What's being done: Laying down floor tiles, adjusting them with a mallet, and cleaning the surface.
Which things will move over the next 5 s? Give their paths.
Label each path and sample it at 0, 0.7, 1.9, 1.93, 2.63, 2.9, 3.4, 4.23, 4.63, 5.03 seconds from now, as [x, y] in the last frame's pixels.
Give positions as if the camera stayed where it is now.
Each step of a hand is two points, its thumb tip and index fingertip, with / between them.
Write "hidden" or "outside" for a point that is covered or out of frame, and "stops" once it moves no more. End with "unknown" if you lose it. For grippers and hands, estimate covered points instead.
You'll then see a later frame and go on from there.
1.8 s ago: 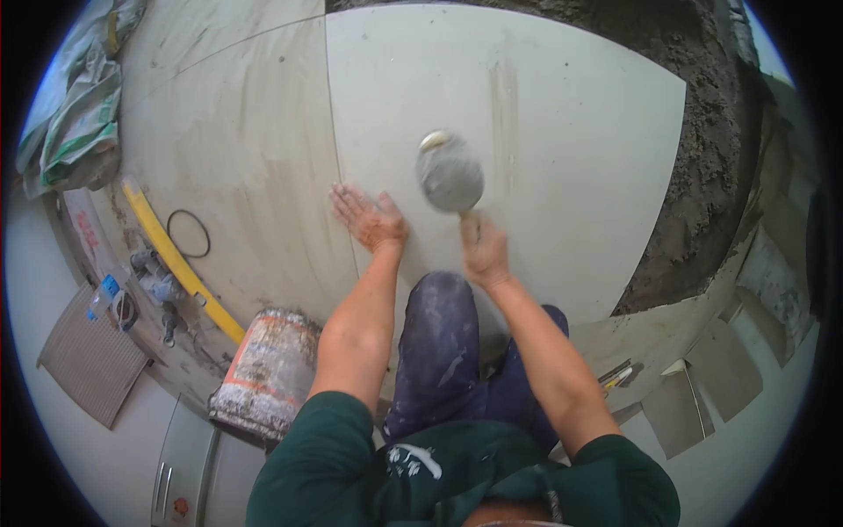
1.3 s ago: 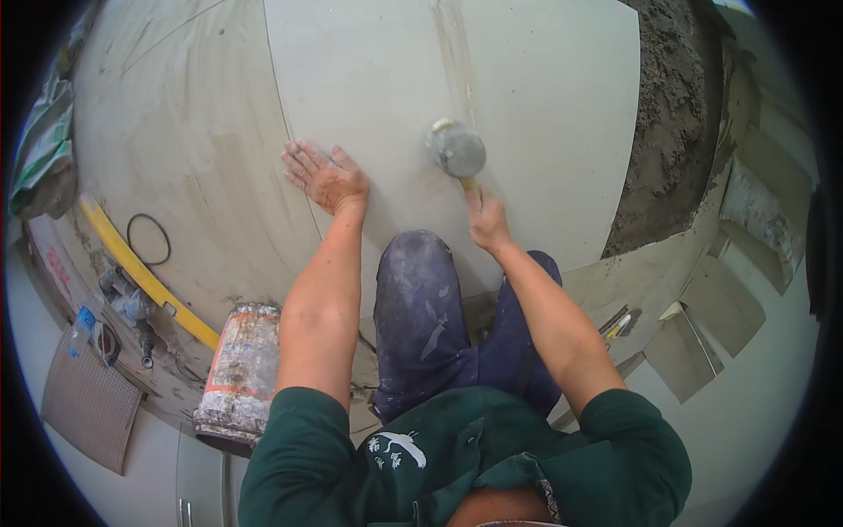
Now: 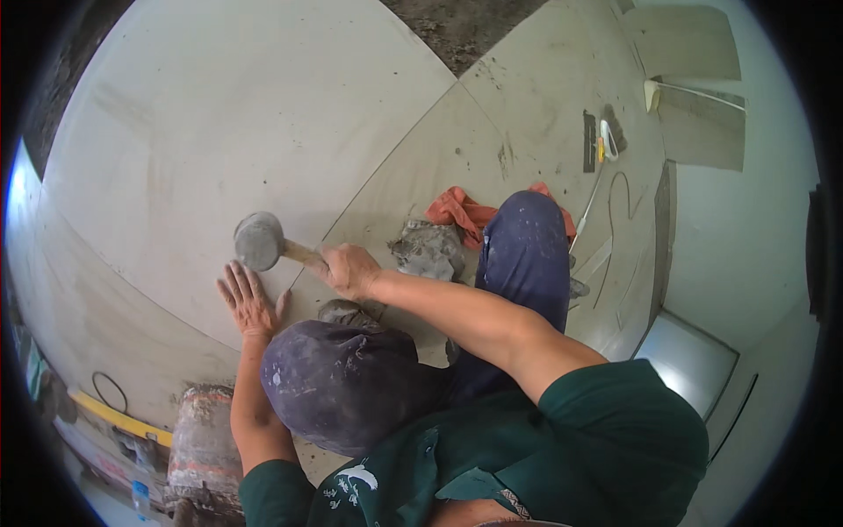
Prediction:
rubber mallet with wooden handle: [267, 244] [266, 219] [223, 215] stops
metal trowel with yellow handle: [593, 142] [593, 142] [593, 142] [593, 142] [593, 144] [586, 142] outside [549, 53] [468, 22] [385, 5]
orange-red cloth: [464, 213] [464, 213] [527, 230] [528, 228] [550, 223] [550, 223] [550, 223] [550, 223] [550, 223] [537, 225]
left hand: [284, 294]/[242, 265] [280, 297]/[239, 268] [230, 298]/[208, 273] [227, 293]/[205, 275] [216, 265]/[211, 266] [276, 97]/[263, 106] [303, 36]/[261, 32] [297, 36]/[260, 29] [452, 4]/[435, 25] outside/[370, 2]
right hand: [308, 269]/[325, 263] [297, 242]/[312, 240] [551, 224]/[560, 219] [549, 218]/[559, 213] [574, 166]/[584, 167] [581, 147]/[589, 149] outside [528, 52]/[526, 53] [470, 48]/[472, 33] [515, 218]/[546, 232]

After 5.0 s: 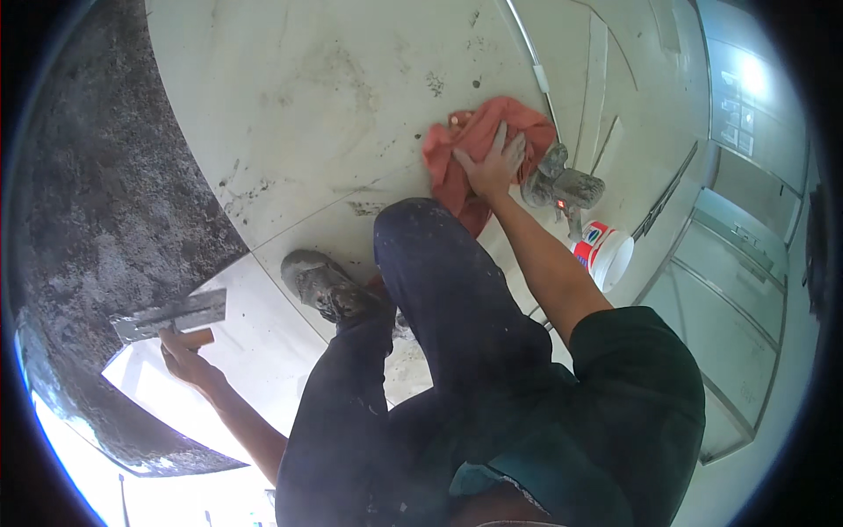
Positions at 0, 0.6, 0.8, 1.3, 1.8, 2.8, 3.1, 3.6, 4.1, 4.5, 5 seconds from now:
metal trowel with yellow handle: [173, 320] [167, 324] [180, 336] [201, 351] [183, 332] [180, 317] [187, 337] [178, 337] stops
orange-red cloth: [481, 152] [279, 133] [429, 161] [147, 211] [187, 140] outside [456, 88] [239, 71] outside [477, 52] [311, 8]
left hand: [162, 333]/[171, 325] [156, 342]/[180, 335] [166, 354]/[177, 340] [194, 367]/[205, 356] [175, 341]/[190, 340] [171, 325]/[177, 320] [177, 342]/[186, 343] [214, 303]/[189, 306] [268, 276]/[233, 256] [146, 154]/[131, 124] [166, 15]/[152, 18]
right hand: [455, 158]/[502, 127] [260, 97]/[261, 65] [455, 181]/[457, 131] [149, 181]/[128, 145] [195, 119]/[180, 84] [523, 2]/outside [495, 99]/[537, 87] [229, 132]/[239, 56] [394, 26]/[392, 3] [463, 65]/[494, 55] outside

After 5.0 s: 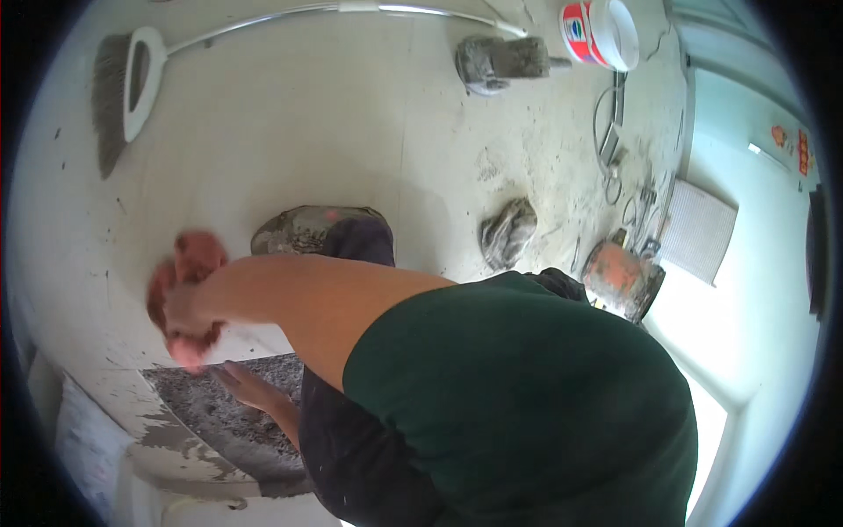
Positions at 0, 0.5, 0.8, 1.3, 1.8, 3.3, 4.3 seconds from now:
orange-red cloth: [188, 290] [169, 203] [186, 181] [190, 166] [185, 78] [134, 459] [116, 349]
white broom with metal handle: [178, 47] [178, 47] [178, 47] [178, 47] outside [53, 143] [53, 143]
left hand: [216, 422]/[208, 423] [179, 356]/[152, 340] [224, 326]/[194, 334] [254, 328]/[205, 344] [257, 323]/[207, 340] [202, 420]/[200, 446] [353, 401]/[324, 402]
right hand: [186, 392]/[168, 385] [194, 234]/[175, 206] [168, 155]/[166, 119] [184, 135]/[174, 100] [161, 90]/[161, 51] [129, 451]/[111, 452] [120, 372]/[96, 384]

